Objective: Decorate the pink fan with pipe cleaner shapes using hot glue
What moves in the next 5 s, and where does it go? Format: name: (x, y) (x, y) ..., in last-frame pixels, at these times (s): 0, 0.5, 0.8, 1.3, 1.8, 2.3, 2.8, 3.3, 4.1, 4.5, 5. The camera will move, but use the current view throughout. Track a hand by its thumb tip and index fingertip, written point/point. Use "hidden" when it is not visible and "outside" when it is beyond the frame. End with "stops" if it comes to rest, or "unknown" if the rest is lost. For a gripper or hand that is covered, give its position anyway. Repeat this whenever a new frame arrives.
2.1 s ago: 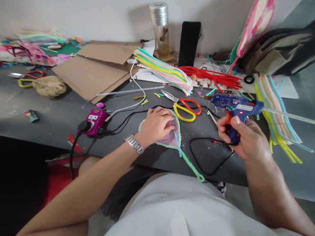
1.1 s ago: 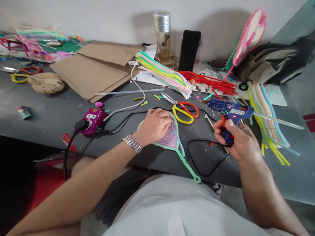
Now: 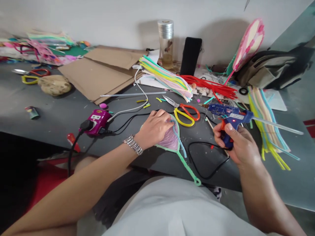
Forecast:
blue hot glue gun: (232, 117) (232, 119) (226, 118) (220, 119) (223, 119) (205, 128) (193, 134) (190, 134) (191, 135) stops
light blue pipe cleaner: (180, 140) (180, 143) (179, 143) (182, 140) (178, 143) (171, 118) (178, 111) stops
left hand: (170, 127)/(173, 128) (150, 128)/(157, 124) (172, 137)/(176, 135) (174, 133)/(174, 134) (175, 134)/(174, 136) (172, 124)/(169, 127) (174, 120)/(172, 122) stops
right hand: (226, 124)/(218, 129) (224, 125)/(217, 130) (217, 126)/(212, 130) (213, 126)/(208, 131) (214, 126)/(210, 131) (198, 137)/(205, 144) (189, 142)/(193, 141) (186, 142)/(191, 140) (187, 142)/(193, 142) (188, 144)/(195, 146) (188, 144)/(195, 147)

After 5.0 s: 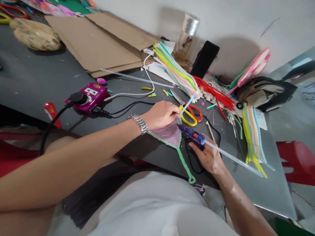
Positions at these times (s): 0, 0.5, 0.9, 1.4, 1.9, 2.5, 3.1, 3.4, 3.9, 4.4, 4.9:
blue hot glue gun: (195, 136) (196, 137) (203, 138) (198, 136) (194, 134) (226, 141) (229, 140) (230, 141) (233, 141) (233, 142) (235, 142)
light blue pipe cleaner: (186, 107) (186, 107) (184, 114) (186, 111) (187, 113) (184, 136) (182, 139) (179, 140) (176, 140) stops
left hand: (180, 115)/(176, 120) (180, 116)/(175, 120) (177, 118)/(177, 119) (178, 118)/(177, 120) (178, 118)/(178, 119) (175, 122)/(176, 125) (174, 122)/(178, 127) (172, 125)/(178, 129) (176, 125)/(175, 128) stops
right hand: (190, 143)/(195, 147) (191, 144)/(193, 145) (197, 144)/(197, 145) (194, 143)/(194, 140) (190, 140)/(191, 140) (216, 148)/(212, 150) (220, 146)/(215, 149) (221, 147)/(214, 149) (223, 146)/(217, 149) stops

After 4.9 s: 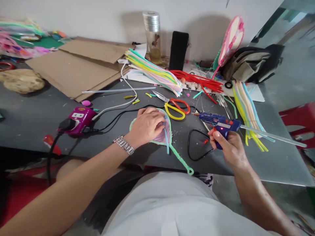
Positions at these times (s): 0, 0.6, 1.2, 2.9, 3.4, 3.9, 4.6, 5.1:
blue hot glue gun: (223, 124) (226, 124) (227, 124) (262, 125) (285, 142) (278, 141) stops
left hand: (164, 125)/(165, 124) (163, 126)/(164, 127) (158, 126)/(164, 125) (156, 130)/(166, 128) (156, 133)/(166, 129) (155, 129)/(164, 126) (140, 89)/(147, 89) (148, 105)/(152, 105)
right hand: (213, 132)/(209, 135) (217, 131)/(212, 135) (218, 131)/(213, 134) (273, 133)/(256, 134) (285, 136)/(289, 145) (288, 135)/(293, 136) (168, 131)/(163, 129) (166, 133)/(162, 129)

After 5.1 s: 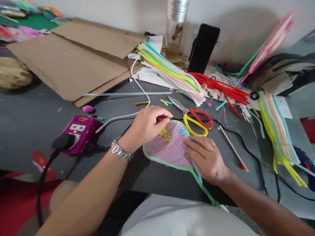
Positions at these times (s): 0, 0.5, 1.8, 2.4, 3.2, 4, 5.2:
light blue pipe cleaner: (195, 167) (198, 163) (200, 158) (201, 158) (199, 156) (201, 152) (196, 138)
left hand: (167, 119)/(172, 119) (184, 136)/(185, 140) (182, 139)/(182, 141) (178, 129)/(180, 131) (179, 149)/(182, 146) (177, 165)/(184, 157) (180, 140)/(180, 145)
right hand: (188, 155)/(182, 150) (190, 154)/(184, 150) (189, 148)/(186, 149) (188, 148)/(187, 148) (188, 149)/(188, 150) (191, 148)/(191, 151) (188, 136)/(187, 138)

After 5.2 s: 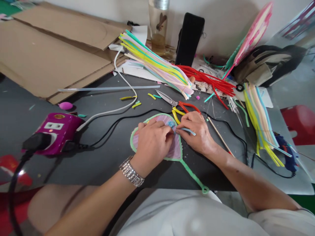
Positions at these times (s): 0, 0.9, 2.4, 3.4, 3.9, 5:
left hand: (170, 133)/(170, 138) (170, 139)/(172, 139) (170, 141)/(172, 139) (167, 137)/(170, 136) (167, 138)/(171, 138) (178, 130)/(169, 128)
right hand: (177, 129)/(177, 130) (178, 128)/(177, 131) (178, 128)/(177, 131) (175, 131)/(175, 131) (175, 131)/(176, 131) (291, 164)/(287, 167)

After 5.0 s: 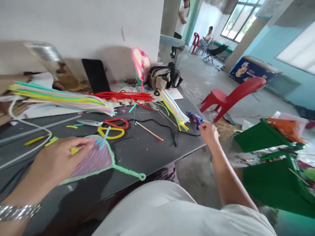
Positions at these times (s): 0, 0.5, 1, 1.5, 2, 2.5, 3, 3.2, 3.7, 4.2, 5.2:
blue hot glue gun: (196, 121) (198, 116) (172, 131) (129, 154) (120, 121) (107, 116) (103, 113) (103, 115) (107, 117) (104, 117) (142, 130)
light blue pipe cleaner: (106, 134) (103, 138) (106, 138) (93, 139) (101, 138) (101, 136) (97, 134) (98, 135) (100, 136) (98, 136) (105, 130)
left hand: (89, 143)/(89, 146) (95, 141)/(101, 140) (101, 144)/(102, 145) (96, 142)/(96, 146) (88, 148)/(95, 147) (95, 149)/(100, 148) (100, 150)/(100, 149) (99, 146)/(99, 149) (99, 148)/(99, 151) (96, 149)/(97, 154) (99, 147)/(103, 146)
right hand: (198, 125)/(199, 128) (194, 112)/(198, 122) unknown

